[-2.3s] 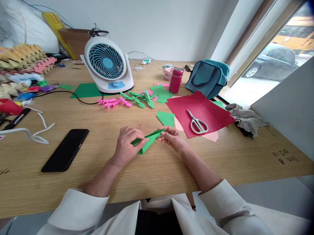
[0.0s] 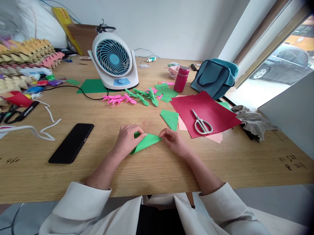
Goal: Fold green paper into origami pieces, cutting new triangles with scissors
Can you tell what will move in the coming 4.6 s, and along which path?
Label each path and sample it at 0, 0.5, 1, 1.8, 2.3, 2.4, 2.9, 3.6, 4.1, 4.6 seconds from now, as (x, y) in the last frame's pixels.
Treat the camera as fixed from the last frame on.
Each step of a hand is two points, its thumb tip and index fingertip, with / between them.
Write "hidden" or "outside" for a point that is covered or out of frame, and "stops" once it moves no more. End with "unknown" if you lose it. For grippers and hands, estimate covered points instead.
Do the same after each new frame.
folded green paper: (146, 142) (144, 146) (145, 146) (149, 145) (138, 142) stops
left hand: (145, 133)/(141, 136) (146, 138)/(143, 139) (146, 138)/(142, 140) (149, 142)/(149, 142) (151, 155)/(151, 143) (151, 156)/(152, 144) (154, 163)/(154, 145) (156, 167)/(157, 148) (156, 168)/(156, 147) (152, 169)/(153, 149)
right hand: (161, 137)/(160, 138) (163, 142)/(157, 145) (163, 142)/(157, 145) (161, 144)/(151, 146) (162, 145)/(150, 146) (161, 145)/(150, 146) (161, 143)/(152, 142) (159, 143)/(152, 141) (160, 144)/(152, 142) (163, 144)/(151, 142)

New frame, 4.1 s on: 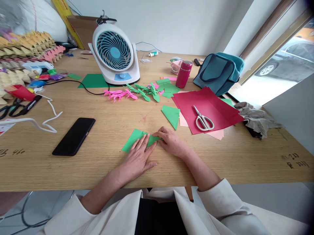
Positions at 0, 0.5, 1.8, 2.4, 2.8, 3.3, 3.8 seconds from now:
folded green paper: (138, 137) (139, 136) (144, 139) (150, 146) (156, 150) (152, 137) (149, 128)
left hand: (156, 162)/(156, 143) (151, 163)/(153, 144) (141, 145)/(135, 132) (144, 147)/(141, 143) (150, 155)/(146, 152) (149, 147)/(145, 148) (145, 133)/(140, 120)
right hand: (160, 140)/(152, 137) (163, 140)/(152, 137) (161, 138)/(155, 137) (157, 141)/(154, 136) (158, 138)/(155, 135) (162, 128)/(155, 132) (157, 135)/(159, 136)

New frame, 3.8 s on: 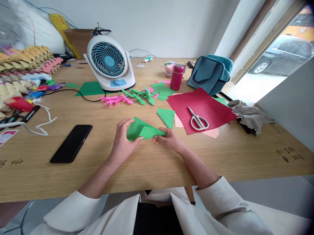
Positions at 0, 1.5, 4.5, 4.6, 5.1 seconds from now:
folded green paper: (144, 131) (158, 120) (145, 115) (144, 114) (145, 117)
left hand: (140, 136)/(134, 123) (148, 121)/(145, 125) (143, 121)/(140, 126) (143, 120)/(141, 126) (140, 119)/(139, 126)
right hand: (152, 137)/(154, 138) (155, 131)/(159, 135) (121, 151)/(121, 158) (143, 118)/(145, 125) (147, 122)/(155, 127)

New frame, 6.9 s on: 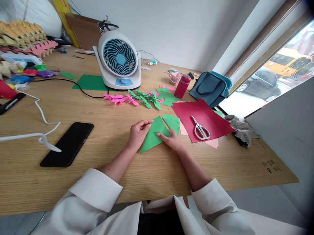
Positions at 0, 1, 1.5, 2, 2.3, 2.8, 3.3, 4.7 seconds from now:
folded green paper: (154, 133) (153, 131) (158, 126) (156, 126) (154, 125) (152, 120) (145, 116) (146, 116)
white-handled scissors: (200, 129) (200, 129) (200, 129) (200, 129) (198, 127) (197, 119) (174, 128) (165, 137)
left hand: (151, 125)/(153, 122) (149, 122)/(147, 127) (153, 125)/(155, 126) (153, 126)/(156, 125) (151, 125)/(155, 124) (148, 123)/(151, 121) (141, 119)/(143, 117) (144, 120)/(145, 117)
right hand: (156, 134)/(155, 133) (155, 135)/(155, 136) (159, 130)/(158, 130) (187, 121)/(185, 121) (200, 130)/(202, 129) (195, 125)/(197, 125) (168, 132)/(169, 135) (161, 141)/(163, 147)

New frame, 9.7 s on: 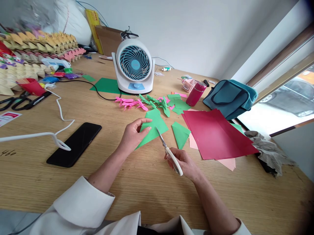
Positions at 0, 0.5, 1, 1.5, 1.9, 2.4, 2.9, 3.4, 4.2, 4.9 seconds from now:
folded green paper: (154, 125) (154, 126) (156, 128) (156, 127) (156, 127) (157, 130) (157, 129) (155, 130) (156, 134) (155, 135)
left hand: (152, 128)/(152, 122) (154, 130)/(153, 121) (155, 132)/(155, 122) (155, 132)/(155, 121) (155, 132)/(153, 120) (156, 133)/(154, 119) (157, 134)/(154, 118) (152, 126)/(147, 133) (154, 129)/(145, 137) (154, 129)/(144, 137)

